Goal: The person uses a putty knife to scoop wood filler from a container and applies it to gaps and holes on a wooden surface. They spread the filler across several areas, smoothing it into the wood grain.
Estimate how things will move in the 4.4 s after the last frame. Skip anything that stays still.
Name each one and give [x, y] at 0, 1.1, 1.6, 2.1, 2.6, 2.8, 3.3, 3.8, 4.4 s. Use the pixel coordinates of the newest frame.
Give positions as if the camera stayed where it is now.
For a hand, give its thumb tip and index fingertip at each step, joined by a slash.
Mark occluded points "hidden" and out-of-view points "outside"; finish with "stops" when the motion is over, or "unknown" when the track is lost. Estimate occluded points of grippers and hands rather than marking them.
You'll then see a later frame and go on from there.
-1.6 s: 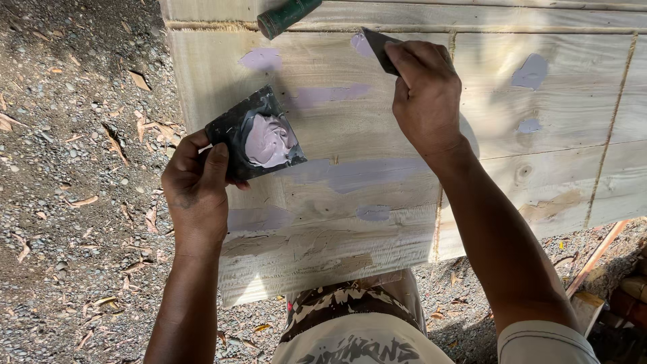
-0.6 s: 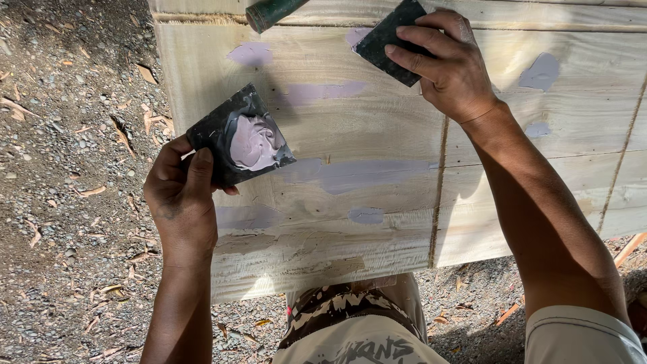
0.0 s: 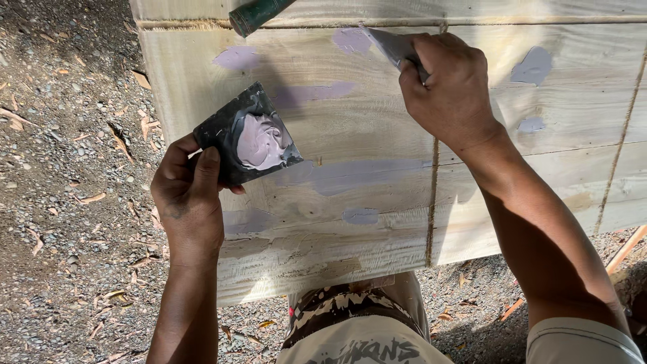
metal plate with a mound of lilac filler: [249, 134] [215, 141] [336, 179] [364, 171] [299, 162] [301, 161] [302, 155] [306, 148] [292, 147]
flat dark putty knife blade: [398, 50] [417, 94] [406, 209] [406, 214] [429, 105] [426, 114] [444, 115] [440, 117] [422, 112]
left hand: [210, 148]/[216, 137] [179, 157]/[186, 146] [301, 178]/[311, 166] [335, 167]/[340, 158] [266, 166]/[271, 154] [268, 164]/[271, 153] [267, 157]/[272, 148] [272, 152]/[274, 142] [256, 153]/[261, 141]
right hand: [411, 60]/[412, 59] [421, 109]/[421, 97] [432, 217]/[418, 210] [429, 213]/[424, 210] [455, 117]/[439, 106] [435, 130]/[417, 113] [448, 134]/[436, 113] [451, 130]/[435, 109] [436, 128]/[426, 101]

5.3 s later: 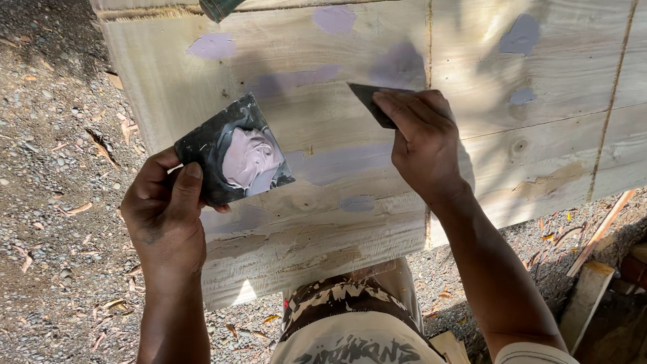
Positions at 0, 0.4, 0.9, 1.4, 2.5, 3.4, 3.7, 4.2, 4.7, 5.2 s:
metal plate with a mound of lilac filler: [235, 151] [221, 144] [232, 157] [486, 215] [475, 189] [421, 205] [415, 211] [414, 206] [474, 192] [566, 159]
flat dark putty knife blade: [381, 104] [355, 105] [393, 162] [563, 245] [568, 146] [512, 140] [493, 150] [513, 156] [563, 132] [622, 164]
left hand: [190, 159]/[196, 146] [177, 163]/[182, 150] [192, 173]/[196, 158] [463, 217]/[467, 208] [457, 202]/[452, 190] [402, 229]/[400, 222] [395, 233]/[392, 220] [394, 235]/[391, 225] [461, 211]/[454, 203] [546, 162]/[550, 152]
right hand: [396, 108]/[376, 91] [366, 117]/[346, 102] [416, 178]/[407, 163] [582, 259]/[581, 252] [594, 156]/[587, 152] [515, 155]/[506, 145] [496, 164]/[488, 155] [515, 160]/[508, 153] [568, 146]/[558, 136] [641, 166]/[639, 163]

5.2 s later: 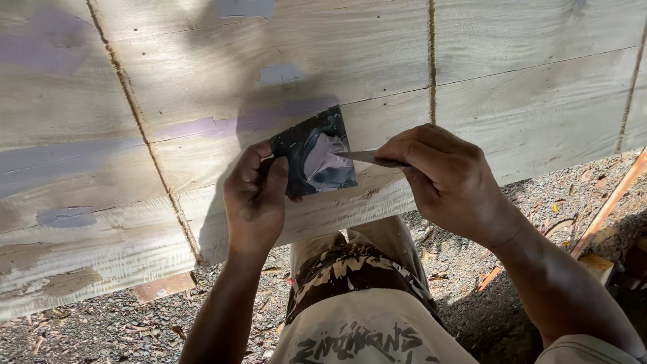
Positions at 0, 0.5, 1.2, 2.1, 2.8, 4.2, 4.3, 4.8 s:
metal plate with a mound of lilac filler: [314, 152] [336, 133] [257, 148] [265, 124] [294, 123] [6, 175] [1, 191] outside
flat dark putty knife blade: [372, 158] [440, 129] [379, 112] [418, 101] [428, 120] [221, 116] [209, 132] [202, 156]
left hand: [282, 157]/[290, 143] [302, 141]/[307, 126] [221, 160]/[223, 147] [225, 142]/[228, 129] [257, 136]/[258, 121] outside outside outside
right hand: [400, 160]/[387, 155] [448, 130]/[442, 126] [386, 116]/[369, 109] [425, 117]/[409, 109] [429, 126]/[417, 109] [234, 132]/[210, 116] [220, 142]/[193, 130] [212, 169]/[184, 162]

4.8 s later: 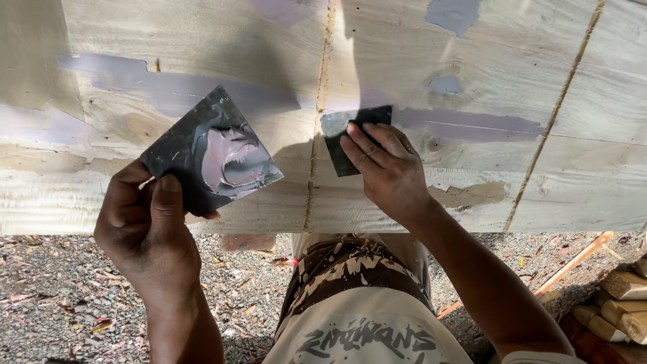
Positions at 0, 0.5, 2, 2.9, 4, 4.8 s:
metal plate with a mound of lilac filler: [212, 152] [223, 151] [272, 194] [253, 190] [201, 209] [293, 238]
flat dark putty knife blade: [357, 138] [356, 134] [359, 122] [341, 130] [329, 182] [375, 191]
left hand: [164, 172]/[166, 165] [180, 168]/[178, 155] [242, 203]/[246, 186] [217, 204]/[221, 186] [164, 230]/[160, 215] [267, 261]/[265, 249]
right hand: [358, 152]/[342, 139] [356, 137]/[343, 125] [374, 135]/[354, 121] [362, 145]/[349, 129] [354, 197]/[338, 184] [379, 201]/[365, 186]

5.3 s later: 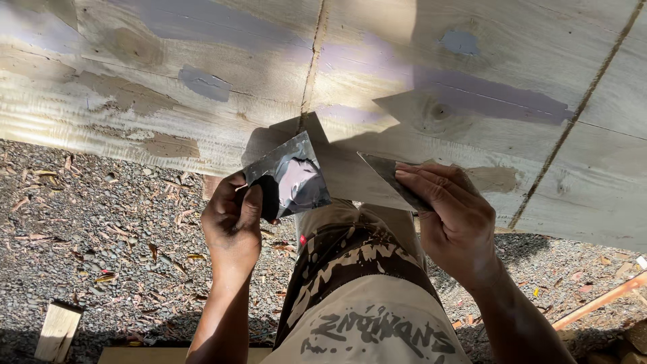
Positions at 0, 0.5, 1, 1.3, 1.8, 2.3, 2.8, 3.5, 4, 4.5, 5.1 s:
metal plate with a mound of lilac filler: [286, 177] [393, 203] [223, 179] [169, 176] [148, 170] [138, 167] [114, 174] [87, 199] [88, 205] [172, 169] [513, 226]
flat dark putty knife blade: [395, 179] [426, 221] [333, 148] [250, 99] [254, 108] [280, 131] [241, 131] [130, 96] [92, 86] outside [593, 274]
left hand: [256, 186]/[260, 176] [363, 208]/[371, 195] [194, 197]/[200, 189] [138, 197]/[141, 186] [109, 189]/[108, 179] [99, 184]/[103, 181] [78, 200]/[77, 187] [55, 225]/[56, 214] [60, 232]/[63, 221] [127, 182]/[131, 174] [486, 217]/[501, 208]
right hand: [418, 192]/[402, 178] [451, 236]/[437, 220] [345, 154]/[342, 143] [273, 126]/[244, 95] [270, 133]/[238, 101] [288, 152]/[266, 123] [264, 153]/[240, 125] [149, 110]/[111, 84] [103, 103]/[72, 78] outside [604, 285]/[604, 276]

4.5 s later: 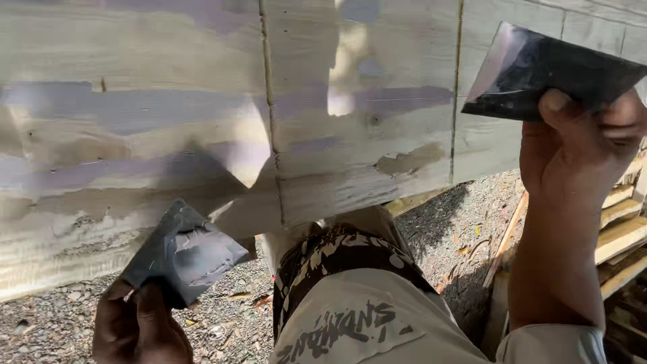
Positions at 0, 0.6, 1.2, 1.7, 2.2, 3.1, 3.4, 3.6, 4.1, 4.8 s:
metal plate with a mound of lilac filler: [183, 255] [463, 172] [528, 165] [567, 145] [593, 134] [581, 114] [568, 112] [560, 112] [538, 114] [538, 121]
flat dark putty knife blade: [546, 76] [523, 179] [548, 174] [581, 176] [642, 151] outside outside outside outside outside
left hand: [146, 289]/[143, 280] [445, 173]/[451, 163] [521, 162]/[519, 157] [563, 136]/[562, 133] [591, 129]/[589, 125] [584, 116]/[584, 113] [574, 120]/[573, 126] [567, 124]/[565, 131] [545, 128]/[545, 139] [546, 133]/[545, 142]
right hand: [550, 87]/[554, 81] [532, 183]/[529, 178] [558, 183]/[558, 172] [585, 176]/[583, 172] outside outside outside outside outside outside

